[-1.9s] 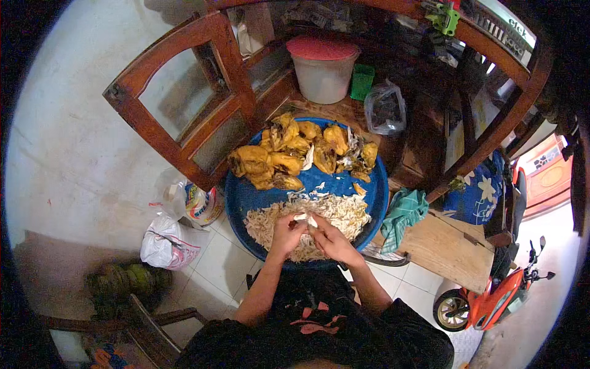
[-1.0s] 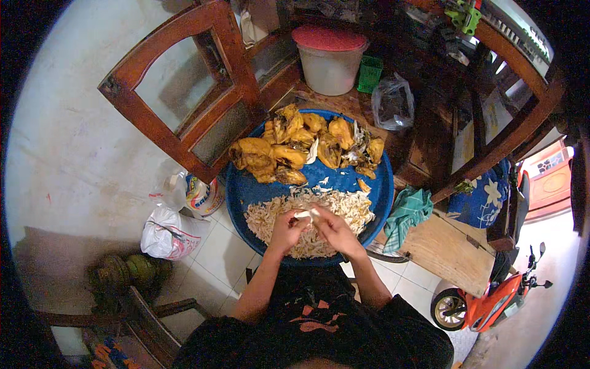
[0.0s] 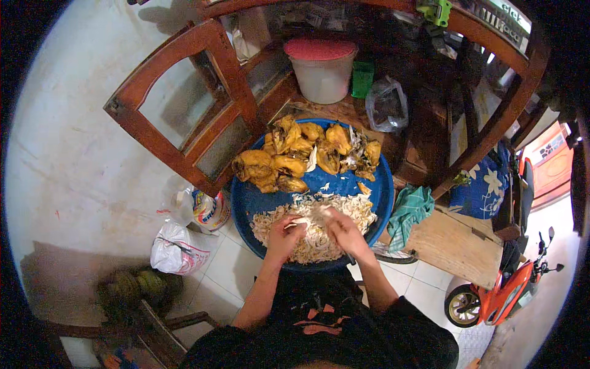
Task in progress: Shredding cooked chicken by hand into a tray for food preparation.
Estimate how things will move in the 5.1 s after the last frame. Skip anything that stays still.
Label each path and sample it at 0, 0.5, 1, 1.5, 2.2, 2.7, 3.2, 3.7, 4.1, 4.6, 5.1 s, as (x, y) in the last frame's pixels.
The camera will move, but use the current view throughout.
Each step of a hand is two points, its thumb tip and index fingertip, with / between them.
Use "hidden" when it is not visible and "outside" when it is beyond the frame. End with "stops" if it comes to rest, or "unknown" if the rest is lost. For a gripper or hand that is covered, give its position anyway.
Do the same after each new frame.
small piece of white chicken meat: (301, 221) (305, 221) (308, 218) (310, 222) (306, 224) (309, 221) (310, 222) (305, 224) (303, 225) (306, 226) (311, 229)
black-handled knife: (350, 257) (337, 264) (343, 260) (348, 258) (347, 268) (350, 263) (347, 264) hidden hidden hidden hidden
right hand: (335, 215)/(334, 208) (317, 224)/(314, 224) (315, 226)/(313, 220) (318, 228)/(314, 232) (317, 234)/(311, 222) (323, 230)/(317, 216) (320, 228)/(315, 215) (311, 235)/(309, 223) (312, 229)/(305, 216) (313, 236)/(306, 225) (320, 239)/(312, 227)

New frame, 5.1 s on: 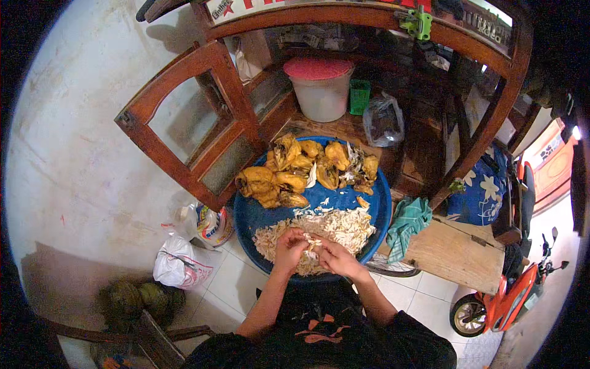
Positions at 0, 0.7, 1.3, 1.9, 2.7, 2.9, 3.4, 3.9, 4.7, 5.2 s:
left hand: (308, 243)/(303, 236) (306, 243)/(303, 231) (300, 240)/(297, 231) (308, 243)/(306, 234) (305, 239)/(302, 237) (306, 240)/(304, 238) (308, 241)/(306, 239) (315, 241)/(315, 240) (304, 240)/(304, 239) (304, 240)/(304, 242)
right hand: (320, 250)/(313, 240) (318, 247)/(311, 237) (311, 247)/(310, 238) (319, 243)/(315, 232) (323, 243)/(317, 234) (320, 244)/(315, 232) (324, 240)/(324, 228) (318, 247)/(317, 231) (314, 251)/(305, 239) (322, 239)/(321, 227)

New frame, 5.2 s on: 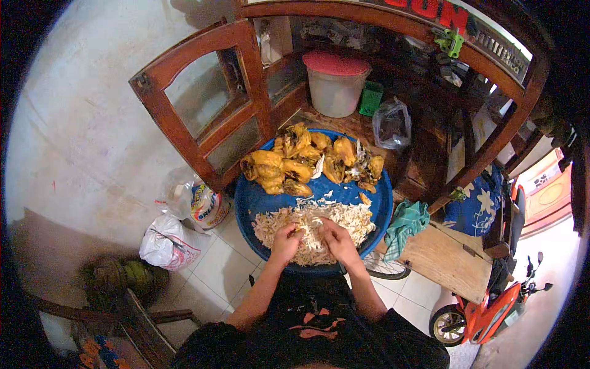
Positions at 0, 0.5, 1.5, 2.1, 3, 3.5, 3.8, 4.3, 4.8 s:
black-handled knife: hidden hidden hidden hidden (338, 271) (342, 271) (322, 229) (332, 241) (332, 241)
left hand: (304, 230)/(303, 231) (302, 231)/(305, 229) (298, 234)/(301, 233) (300, 232)/(302, 234) (300, 236)/(301, 231) (287, 231)/(288, 215) (319, 175)/(318, 167) (320, 171)/(317, 168) (323, 171)/(316, 168)
right hand: (324, 229)/(323, 217) (317, 237)/(315, 221) (312, 241)/(308, 227) (323, 237)/(320, 228) (314, 240)/(306, 235) (322, 245)/(317, 224) (321, 233)/(324, 220) (263, 335)/(228, 315) outside/(221, 356)

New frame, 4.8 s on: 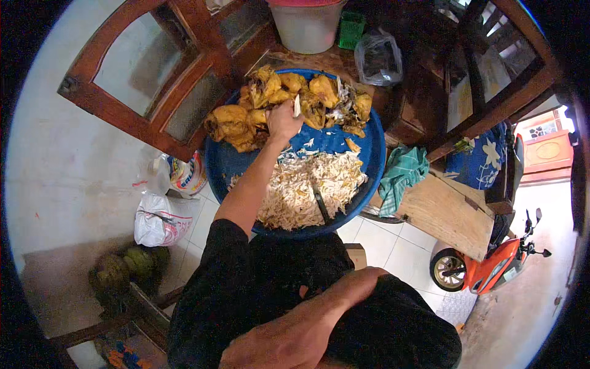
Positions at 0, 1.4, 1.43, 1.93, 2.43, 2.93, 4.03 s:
long strip of white chicken meat: (297, 106) (247, 161) (247, 161) (244, 166) (286, 147) (164, 268) (252, 165)
left hand: (304, 116)/(294, 113) (255, 164)/(247, 165) (255, 165)/(247, 165) (253, 168)/(246, 169) (295, 152)/(287, 147) (175, 262)/(171, 258) (256, 165)/(252, 164)
right hand: outside outside outside outside outside (402, 269)/(415, 280) (315, 179)/(325, 173)

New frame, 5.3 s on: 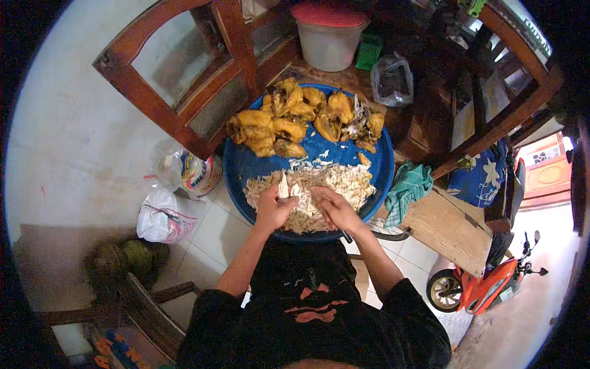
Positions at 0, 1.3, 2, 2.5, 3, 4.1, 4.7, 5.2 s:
long strip of white chicken meat: (284, 187) (274, 123) (317, 193) (250, 164) (241, 189) (278, 179) (299, 173) (289, 181)
black-handled knife: (343, 232) hidden (335, 202) (331, 200) (328, 198) hidden (338, 227) (335, 221)
teal checked cloth: (408, 189) (326, 193) hidden hidden hidden hidden hidden hidden
left hand: (298, 199)/(293, 192) (270, 131)/(276, 120) (309, 194)/(318, 188) (258, 171)/(256, 167) (250, 195)/(249, 190) (289, 183)/(283, 172) (301, 179)/(301, 172) (300, 185)/(297, 179)
right hand: (321, 202)/(315, 188) (334, 198)/(331, 176) (233, 324)/(213, 324) (312, 211)/(309, 200) (329, 203)/(329, 190) (313, 199)/(310, 184) (318, 191)/(313, 178) (312, 192)/(307, 184)

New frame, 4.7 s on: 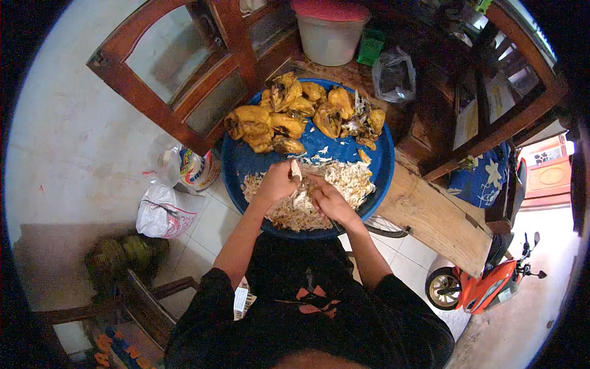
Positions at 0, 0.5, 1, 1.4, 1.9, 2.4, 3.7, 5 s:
long strip of white chicken meat: (295, 171) (285, 180) (285, 178) (290, 183) (291, 186) (293, 185) (290, 189) (288, 184)
left hand: (297, 177)/(297, 170) (296, 183)/(293, 178) (296, 178)/(296, 175) (298, 187)/(297, 179) (300, 190)/(299, 183) (301, 191)/(301, 182) (293, 194)/(293, 187) (297, 189)/(295, 182)

